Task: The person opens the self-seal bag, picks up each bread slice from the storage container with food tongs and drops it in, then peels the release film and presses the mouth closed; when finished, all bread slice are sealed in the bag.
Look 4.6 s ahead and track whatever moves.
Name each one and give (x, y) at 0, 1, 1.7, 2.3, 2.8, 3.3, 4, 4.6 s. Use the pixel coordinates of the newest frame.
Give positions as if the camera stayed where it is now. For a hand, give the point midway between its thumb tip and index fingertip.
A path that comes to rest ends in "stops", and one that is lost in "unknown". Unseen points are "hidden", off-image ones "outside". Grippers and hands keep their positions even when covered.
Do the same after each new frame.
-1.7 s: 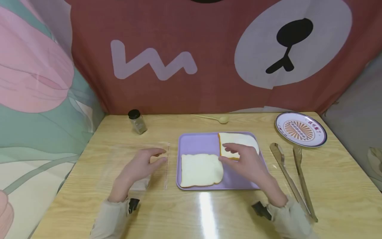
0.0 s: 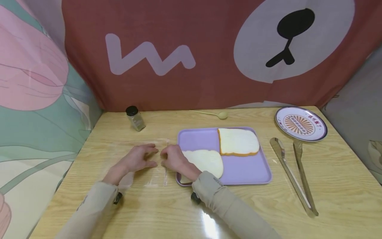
left hand: (159, 157) (158, 157) (150, 155) (145, 151) stops
right hand: (162, 160) (166, 164) (164, 162) (164, 162) (166, 164) (162, 161) (179, 147) (269, 150)

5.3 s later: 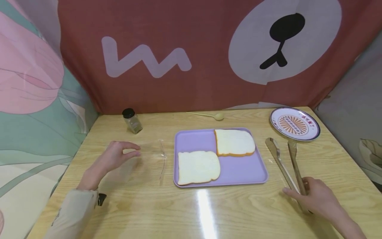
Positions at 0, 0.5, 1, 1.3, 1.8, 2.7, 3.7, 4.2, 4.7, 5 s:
metal food tongs: (291, 173) (292, 171) (295, 169) (295, 167) (295, 166) (296, 157) (258, 162) (253, 167) (257, 167) (250, 166)
right hand: (297, 185) (300, 184) (309, 178) (307, 176) (303, 174) (301, 171) (263, 168) (257, 172) (265, 172) (259, 168)

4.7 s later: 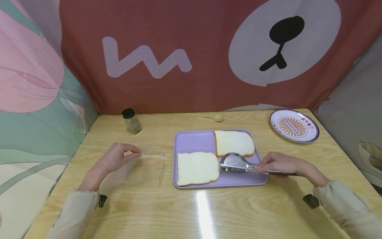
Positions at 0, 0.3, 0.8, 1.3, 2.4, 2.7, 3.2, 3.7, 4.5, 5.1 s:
metal food tongs: (257, 169) (250, 167) (246, 162) (243, 160) (238, 156) (240, 153) (232, 150) (231, 149) (216, 137) (217, 142)
white bread slice: (198, 168) (196, 167) (196, 166) (196, 166) (196, 163) (194, 162) (196, 161) (196, 161) (185, 150) (183, 157)
purple plastic tray: (219, 159) (219, 159) (219, 159) (219, 159) (219, 159) (219, 159) (219, 159) (219, 159) (207, 160) (205, 160)
white bread slice: (234, 143) (234, 143) (233, 143) (232, 142) (232, 142) (232, 142) (232, 142) (232, 142) (221, 146) (221, 145)
right hand: (264, 173) (258, 169) (256, 163) (253, 162) (245, 160) (243, 158) (239, 152) (238, 150) (222, 140) (223, 145)

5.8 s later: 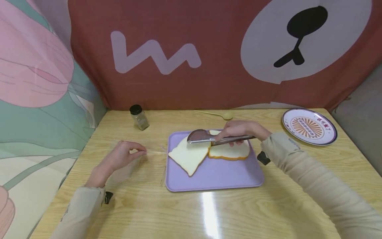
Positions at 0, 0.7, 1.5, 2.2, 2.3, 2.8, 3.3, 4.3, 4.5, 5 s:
metal food tongs: (220, 139) (227, 148) (238, 123) (222, 130) (221, 130) (225, 141) (238, 159) (227, 165) (226, 160) (222, 160)
white bread slice: (190, 153) (191, 162) (192, 156) (192, 158) (191, 158) (191, 167) (194, 171) (188, 168) (188, 167) (184, 166)
right hand: (225, 144) (233, 150) (238, 127) (228, 129) (228, 129) (231, 141) (241, 161) (231, 171) (229, 165) (224, 165)

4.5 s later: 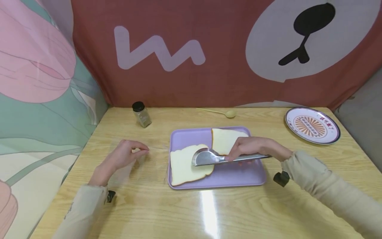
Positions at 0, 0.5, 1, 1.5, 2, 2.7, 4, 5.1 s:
metal food tongs: (230, 159) (225, 158) (225, 162) (226, 165) (242, 165) (243, 162) (222, 157) (217, 158)
white bread slice: (191, 165) (187, 164) (187, 164) (188, 165) (203, 165) (205, 161) (181, 150) (178, 155)
purple plastic tray: (215, 158) (210, 158) (210, 158) (211, 158) (227, 157) stops
white bread slice: (231, 142) (226, 142) (227, 142) (228, 142) (243, 142) stops
right hand: (232, 163) (227, 163) (228, 166) (229, 171) (247, 171) (249, 168) (223, 162) (218, 163)

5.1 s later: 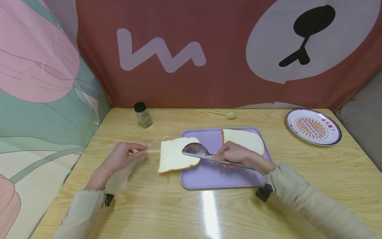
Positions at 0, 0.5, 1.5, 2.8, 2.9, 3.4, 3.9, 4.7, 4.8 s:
metal food tongs: (217, 158) (216, 155) (210, 159) (202, 163) (202, 163) (201, 164) (198, 165) stops
white bread slice: (178, 155) (179, 152) (172, 156) (164, 157) (164, 157) (163, 159) (161, 159) stops
left hand: (147, 152) (146, 150) (150, 152) (153, 151) stops
right hand: (218, 163) (216, 160) (210, 165) (200, 167) (200, 167) (200, 168) (197, 169) stops

